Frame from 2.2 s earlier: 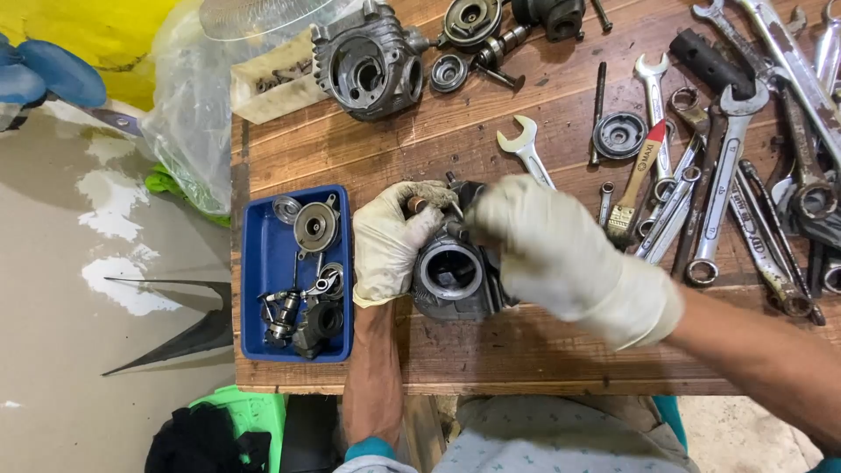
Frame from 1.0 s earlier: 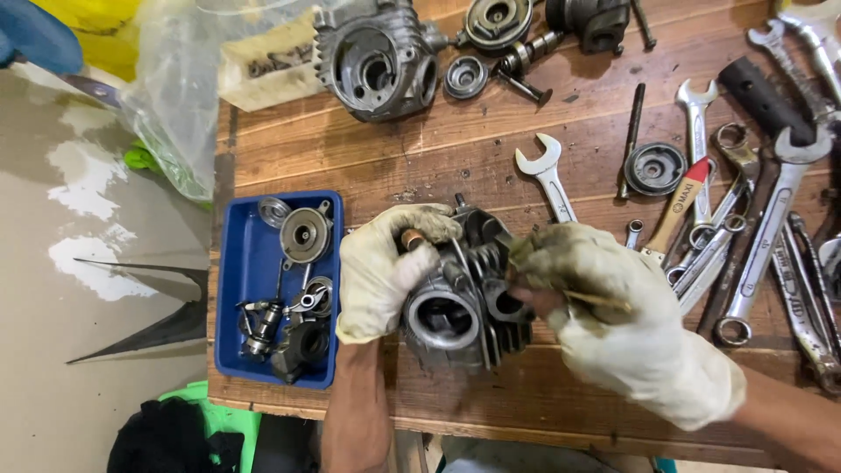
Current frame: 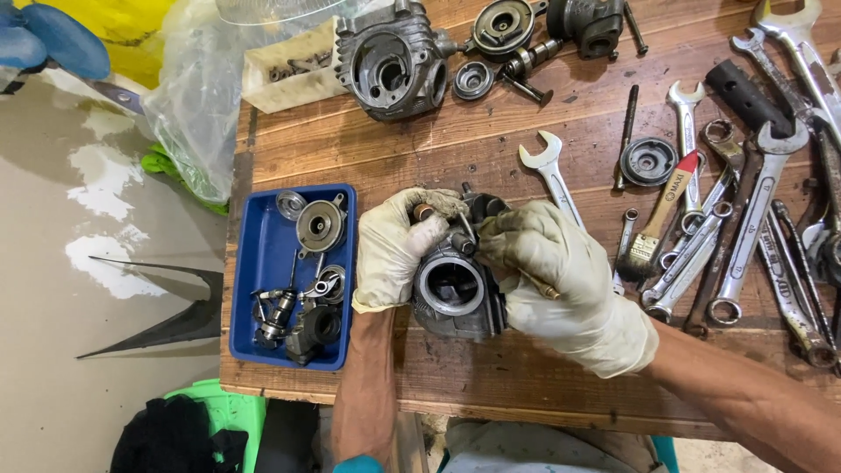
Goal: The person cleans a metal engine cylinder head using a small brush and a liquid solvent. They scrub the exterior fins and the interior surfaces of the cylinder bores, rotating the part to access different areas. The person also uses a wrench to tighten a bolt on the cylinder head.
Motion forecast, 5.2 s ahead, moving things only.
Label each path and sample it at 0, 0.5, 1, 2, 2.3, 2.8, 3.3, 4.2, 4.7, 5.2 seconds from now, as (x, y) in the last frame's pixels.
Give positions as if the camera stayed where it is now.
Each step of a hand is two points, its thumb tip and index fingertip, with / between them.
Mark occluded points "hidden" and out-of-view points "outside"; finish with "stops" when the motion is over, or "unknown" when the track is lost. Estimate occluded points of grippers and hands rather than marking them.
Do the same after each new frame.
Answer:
finned metal engine cylinder head: (460, 271) (456, 264) (457, 265) (452, 261) (453, 261) (452, 263) (451, 267) (472, 280) (477, 286) (479, 287)
thin brass-handled cleaning tool: (531, 279) (533, 267) (527, 265) (524, 247) (523, 241) (521, 250) hidden hidden hidden hidden
left hand: (449, 215)/(455, 204) (445, 203)/(442, 194) (442, 201)/(440, 196) (433, 195)/(430, 193) (436, 198)/(434, 196) (434, 198)/(433, 195) (450, 206)/(443, 199) (456, 230)/(464, 212) (461, 233)/(468, 216) (463, 242)/(473, 218)
right hand: (495, 255)/(487, 246) (484, 224)/(485, 252) (502, 223)/(490, 244) (482, 204)/(483, 220) (468, 213)/(479, 225) (472, 210)/(476, 228) (479, 241)/(467, 265) (492, 253)/(488, 256) (510, 272)/(505, 277) (501, 275)/(469, 282)

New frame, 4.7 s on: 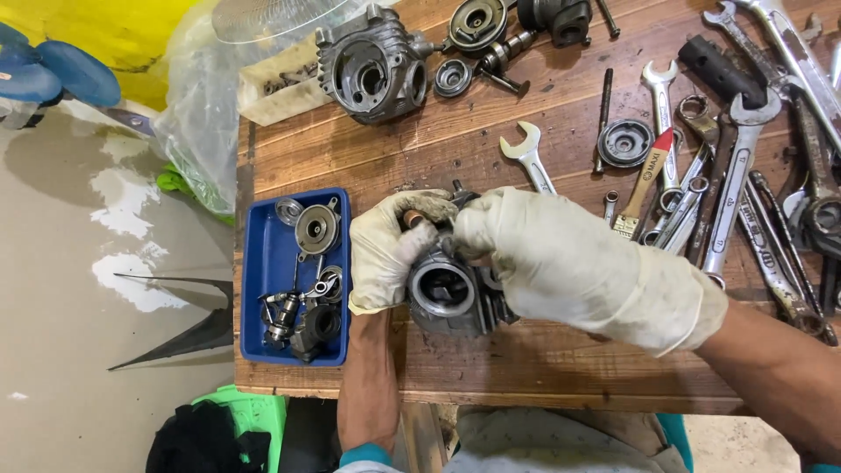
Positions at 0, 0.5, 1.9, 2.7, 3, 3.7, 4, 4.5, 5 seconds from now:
finned metal engine cylinder head: (456, 273) (458, 275) (453, 266) (457, 275) (459, 293) (457, 297) (458, 297) (463, 299) (467, 299)
thin brass-handled cleaning tool: hidden hidden (515, 233) (528, 231) (513, 250) (480, 289) (476, 300) (495, 259) (523, 271)
left hand: (437, 224)/(443, 208) (441, 232)/(449, 208) (426, 228)/(437, 203) (435, 234)/(444, 214) (454, 243)/(456, 221) (452, 245)/(459, 227) (455, 245)/(463, 225) (451, 245)/(458, 223) (468, 251)/(461, 227)
right hand: (477, 257)/(470, 261) (464, 259)/(434, 267) (479, 239)/(461, 214) (493, 250)/(455, 223) (459, 248)/(460, 252) (480, 268)/(452, 283) (477, 272)/(458, 278) (499, 285)/(445, 266) (490, 277)/(464, 284)

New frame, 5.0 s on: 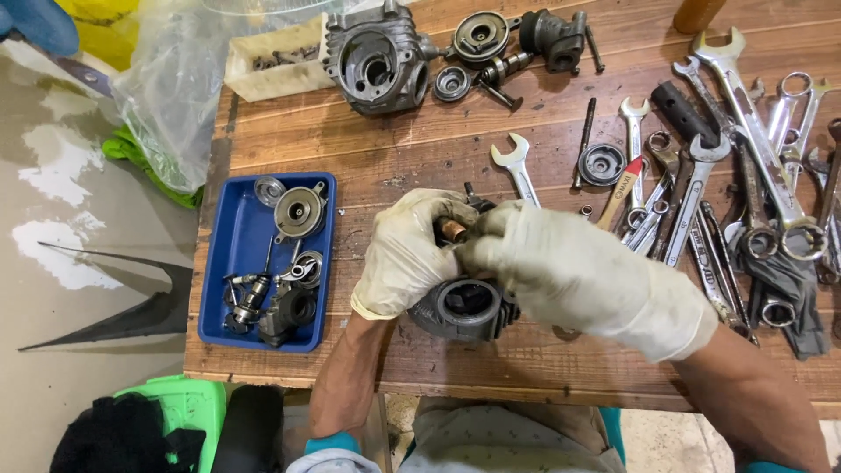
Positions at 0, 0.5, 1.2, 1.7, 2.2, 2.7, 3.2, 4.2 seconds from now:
finned metal engine cylinder head: (465, 286) (465, 282) (454, 277) (446, 270) (441, 264) (416, 268) (408, 282) (420, 296)
thin brass-handled cleaning tool: (526, 262) (558, 276) (577, 321) (543, 315) (521, 302) (496, 329) (473, 355) hidden
left hand: (470, 242)/(467, 218) (454, 246)/(464, 225) (428, 232)/(448, 222) (424, 226)/(432, 212) (421, 225)/(429, 211) (374, 249)/(385, 238) (361, 280)/(373, 266) (379, 308)/(384, 301)
right hand: (493, 265)/(468, 270) (512, 270)/(501, 250) (521, 298)/(526, 284) (503, 300)/(518, 280) (520, 309)/(520, 279) (469, 316)/(467, 293) (454, 337)/(435, 311) (465, 349)/(438, 317)

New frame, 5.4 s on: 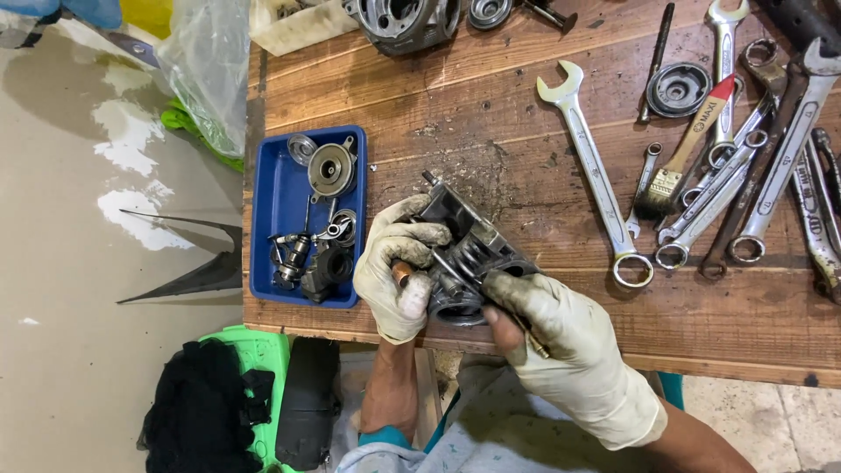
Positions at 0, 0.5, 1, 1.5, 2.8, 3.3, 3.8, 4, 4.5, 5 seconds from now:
finned metal engine cylinder head: (470, 256) (474, 253) (466, 244) (450, 242) stops
thin brass-handled cleaning tool: (522, 326) (537, 294) (534, 290) (501, 282) (511, 281) (509, 282) (514, 281) (515, 283) (515, 283) (511, 309)
left hand: (425, 265)/(425, 260) (427, 261)/(427, 258) (399, 231)/(407, 234) (386, 233)/(394, 236) (387, 228)/(397, 233) (384, 230)/(396, 234) (383, 229)/(396, 237) (384, 231)/(397, 239) stops
right hand: (494, 313)/(495, 286) (538, 321)/(532, 297) (551, 310)/(542, 291) (501, 285)/(488, 259) (490, 264)/(483, 269) (483, 266)/(481, 270) (494, 268)/(486, 268) (490, 269)/(487, 269) (489, 271)/(483, 271) (505, 308)/(486, 286)

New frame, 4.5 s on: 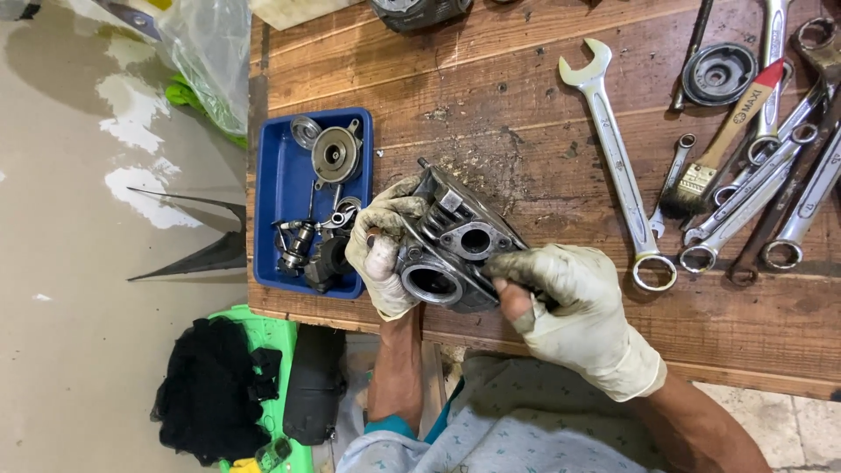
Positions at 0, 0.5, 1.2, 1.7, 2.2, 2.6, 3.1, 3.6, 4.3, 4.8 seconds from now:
finned metal engine cylinder head: (457, 243) (460, 242) (460, 249) (455, 242) (455, 243) (457, 242) (455, 240) (453, 239) (442, 235) (443, 234)
thin brass-handled cleaning tool: (526, 289) (520, 315) (525, 316) (518, 293) (520, 286) (522, 286) (518, 292) (507, 292) (506, 280) (509, 278)
left hand: (388, 227)/(403, 232) (392, 230)/(401, 230) (390, 239)/(400, 235) (384, 223)/(401, 227) (385, 226)/(403, 229) (386, 222)/(404, 227) (390, 217)/(400, 224) (386, 215)/(396, 226) (382, 206)/(392, 216) (381, 205)/(393, 212)
right hand: (497, 275)/(491, 275) (514, 312)/(494, 291) (510, 302)/(493, 296) (489, 274)/(488, 276) (496, 268)/(486, 272) (495, 265)/(487, 270) (491, 266)/(487, 271) (478, 272)/(479, 270) (487, 260)/(482, 260) (489, 258)/(483, 261)

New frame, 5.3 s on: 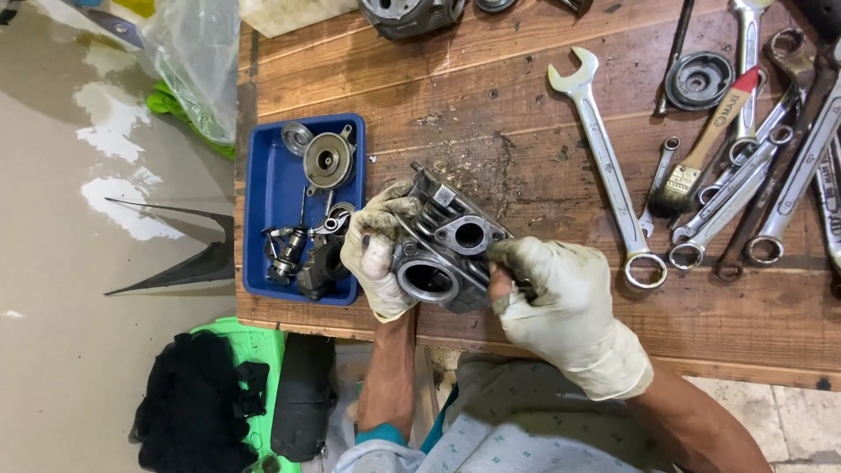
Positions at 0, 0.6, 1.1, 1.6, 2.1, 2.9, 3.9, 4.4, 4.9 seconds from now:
thin brass-handled cleaning tool: (515, 281) (511, 290) (524, 293) (525, 337) (530, 343) (526, 292) (546, 278) (524, 321) (558, 276)
left hand: (383, 220)/(395, 229) (384, 235)/(405, 238) (391, 236)/(406, 239) (391, 230)/(403, 231) (387, 232)/(399, 229) (391, 236)/(403, 236) (389, 240)/(401, 238) (394, 253)/(407, 246) (386, 217)/(390, 221)
right hand: (498, 262)/(496, 260) (513, 284)/(506, 281) (512, 288)/(502, 292) (522, 320)/(506, 297) (518, 319)/(497, 314) (503, 275)/(498, 275) (523, 275)/(522, 272) (545, 330)/(533, 303) (567, 276)/(561, 250)

